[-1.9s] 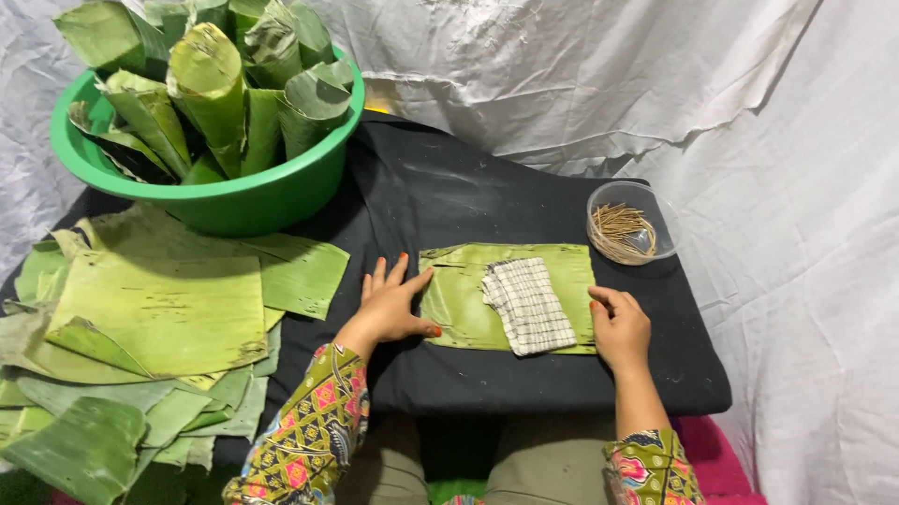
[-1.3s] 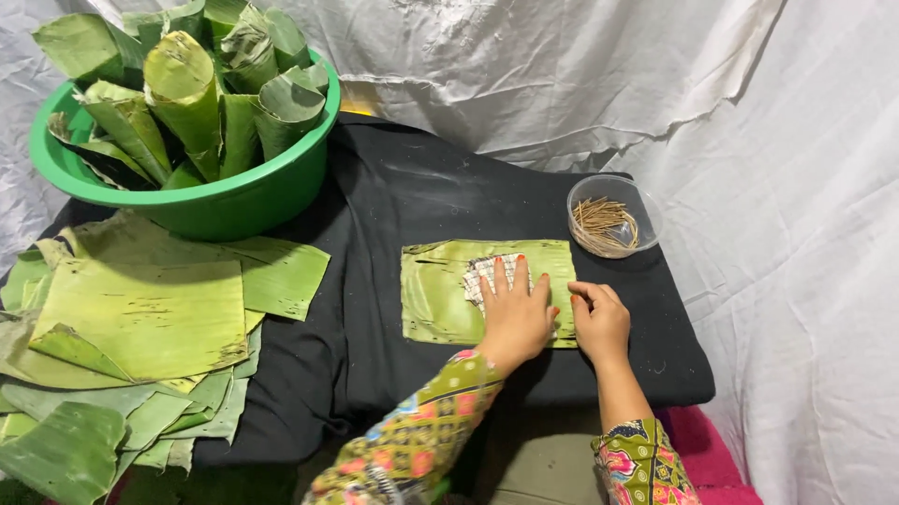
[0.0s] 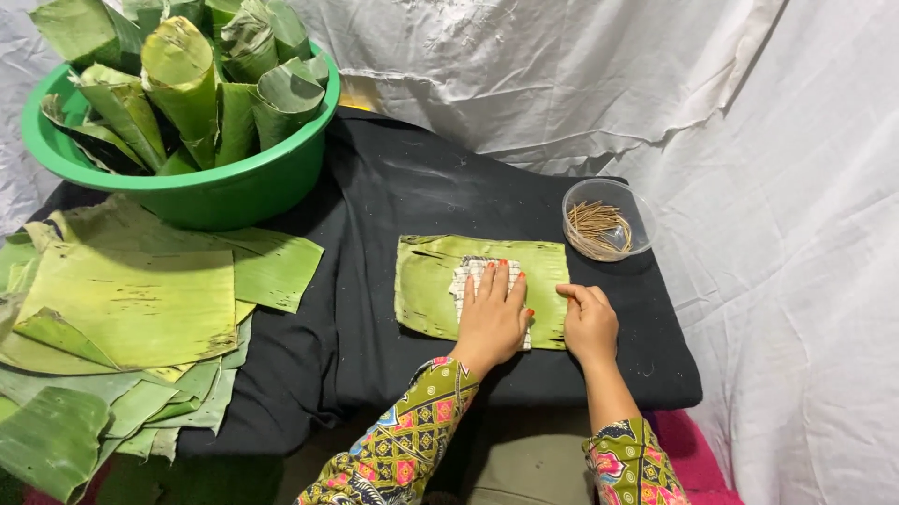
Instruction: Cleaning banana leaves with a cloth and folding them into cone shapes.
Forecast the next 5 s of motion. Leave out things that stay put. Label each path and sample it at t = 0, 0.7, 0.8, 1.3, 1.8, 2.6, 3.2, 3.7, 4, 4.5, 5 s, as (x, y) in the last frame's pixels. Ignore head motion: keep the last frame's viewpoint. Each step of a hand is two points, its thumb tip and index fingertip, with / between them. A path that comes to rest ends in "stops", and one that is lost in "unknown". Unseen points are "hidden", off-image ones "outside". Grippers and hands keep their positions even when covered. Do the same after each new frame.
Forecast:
white checkered cloth: (492, 302) (421, 293) (422, 292) (482, 294) (421, 286) (469, 282) (453, 292) (479, 281) (455, 272) (417, 268) (489, 288)
left hand: (528, 311)/(520, 276) (455, 297)/(445, 265) (460, 296)/(446, 265) (526, 307)/(512, 272) (462, 291)/(444, 257) (511, 291)/(499, 255) (499, 305)/(487, 266) (520, 294)/(508, 257) (495, 282)/(484, 248) (457, 271)/(443, 240) (534, 305)/(520, 268)

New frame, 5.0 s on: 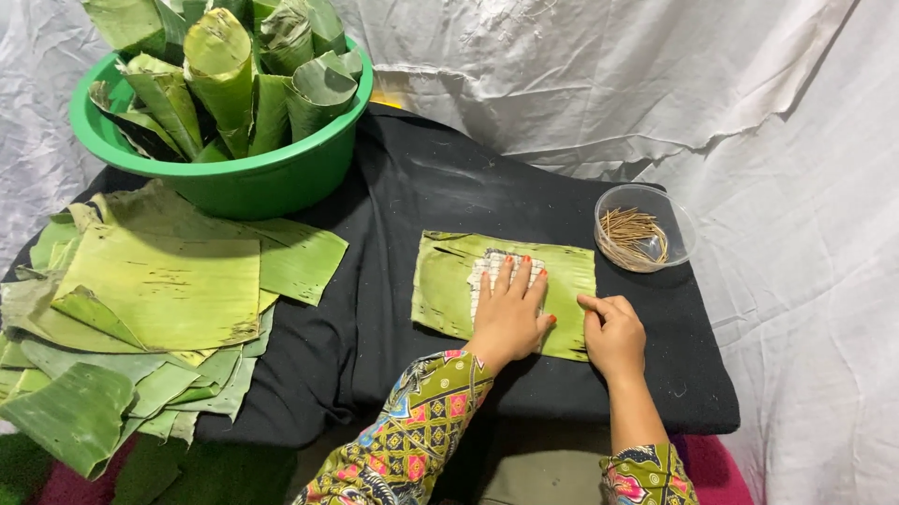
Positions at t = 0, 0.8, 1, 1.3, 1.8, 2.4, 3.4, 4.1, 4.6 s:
white checkered cloth: (508, 295) (425, 287) (425, 280) (377, 242) (368, 251) (361, 247) stops
rectangular banana leaf piece: (504, 293) (504, 293) (504, 293) (504, 293) (504, 293) (501, 290) (505, 279) (521, 297) (530, 313)
left hand: (554, 315)/(542, 275) (442, 298)/(448, 266) (435, 299)/(444, 260) (389, 262)/(399, 219) (413, 265)/(402, 247) (429, 346)/(435, 311) (423, 277)/(430, 271) (409, 259)/(414, 254) (422, 269)/(430, 264)
right hand: (593, 314)/(578, 300) (592, 316)/(579, 299) (593, 315)/(580, 299) (594, 314)/(582, 299) (594, 314)/(585, 300) (595, 313)/(591, 297) (606, 345)/(603, 330) (645, 331)/(650, 322) (660, 304)/(670, 294)

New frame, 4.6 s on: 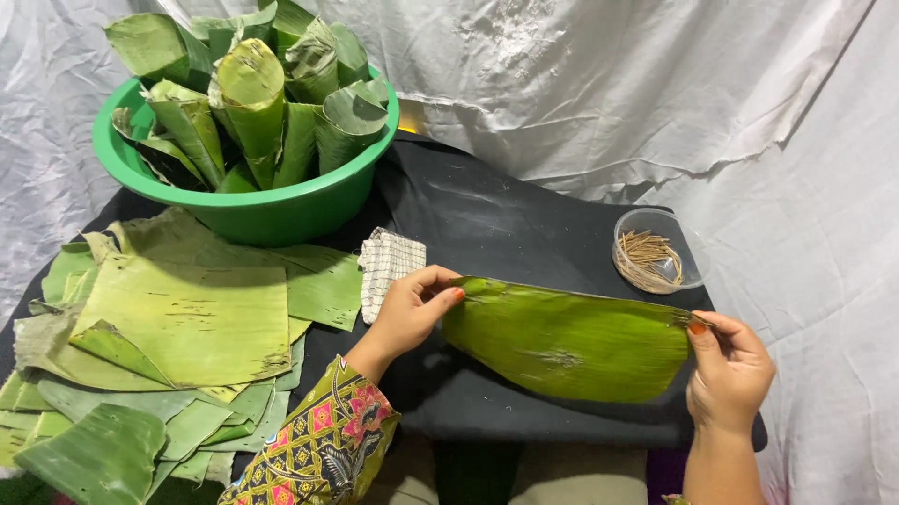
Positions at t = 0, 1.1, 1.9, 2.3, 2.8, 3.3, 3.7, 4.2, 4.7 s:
white checkered cloth: (392, 272) (392, 272) (392, 272) (392, 272) (392, 272) (392, 272) (388, 275) (403, 271) (477, 257)
rectangular banana leaf piece: (566, 338) (535, 306) (523, 307) (522, 307) (515, 301) (513, 288) (509, 295) stops
left hand: (459, 295)/(466, 289) (444, 301)/(438, 299) (440, 311)/(433, 284) (437, 315)/(442, 280) (427, 300)/(429, 296) (436, 300)/(434, 284) (400, 287)/(372, 238) (398, 276)/(384, 221) (466, 260)/(444, 200)
right hand: (693, 328)/(702, 318) (623, 287)/(649, 255) (587, 304)/(607, 269) (589, 304)/(601, 268) (585, 303)/(611, 265) (568, 315)/(570, 291) (565, 315)/(566, 294) stops

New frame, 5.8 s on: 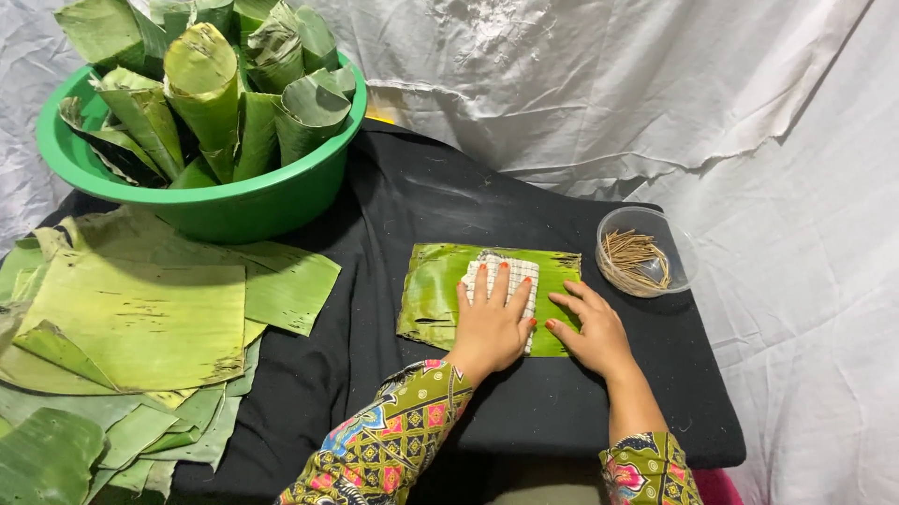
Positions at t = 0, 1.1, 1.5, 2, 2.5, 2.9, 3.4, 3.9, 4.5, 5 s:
white checkered cloth: (499, 302) (456, 303) (494, 305) (439, 295) (454, 292) (495, 296) (436, 281) (487, 293) (461, 297) (431, 293)
left hand: (531, 317)/(525, 285) (493, 311)/(480, 281) (528, 324)/(518, 288) (472, 305)/(460, 273) (488, 301)/(479, 272) (525, 313)/(520, 280) (469, 290)/(455, 261) (521, 306)/(509, 274) (493, 309)/(481, 278) (465, 300)/(453, 271)

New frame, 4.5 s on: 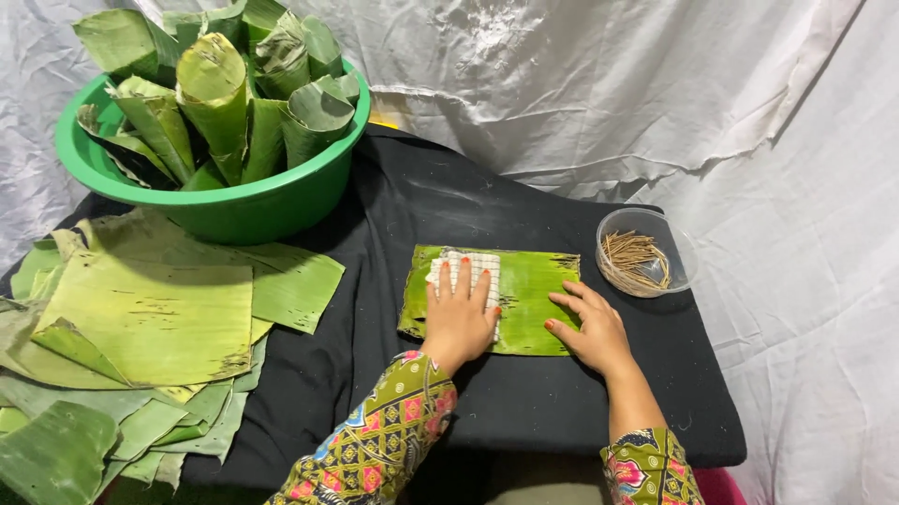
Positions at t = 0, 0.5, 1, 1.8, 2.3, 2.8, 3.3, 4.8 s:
white checkered cloth: (464, 295) (435, 290) (493, 299) (438, 305) (490, 308) (454, 313) (443, 303) (434, 261)
left hand: (495, 305)/(484, 276) (468, 296)/(456, 269) (525, 316)/(515, 280) (473, 317)/(456, 284) (526, 329)/(514, 291) (492, 332)/(477, 294) (485, 316)/(466, 284) (440, 266)/(447, 241)
right hand: (545, 322)/(550, 296) (547, 323)/(550, 296) (565, 316)/(548, 296) (555, 316)/(547, 296) stops

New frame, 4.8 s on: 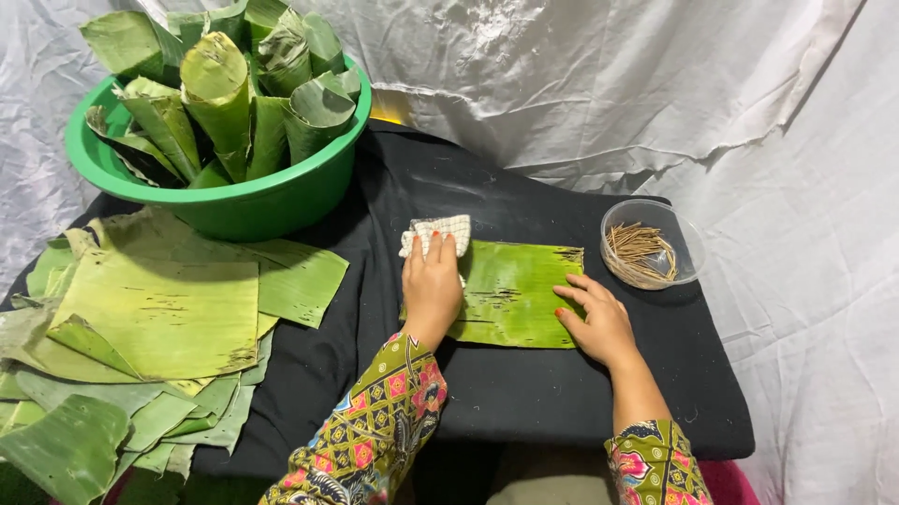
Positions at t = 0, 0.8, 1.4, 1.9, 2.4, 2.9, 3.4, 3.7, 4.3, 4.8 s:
white checkered cloth: (437, 257) (474, 305) (480, 306) (477, 303) (500, 300) (557, 301) (482, 297) (512, 286) (540, 278) (475, 285)
left hand: (443, 261)/(450, 236) (488, 310)/(490, 284) (418, 305)/(424, 277) stops
right hand: (560, 311)/(554, 291) (560, 313)/(553, 291) (565, 312)/(559, 294) (472, 301)/(480, 279) (478, 300)/(488, 274) (536, 300)/(550, 276) (462, 298)/(465, 270) (491, 287)/(497, 259) (514, 276)/(528, 253) (457, 290)/(459, 260)

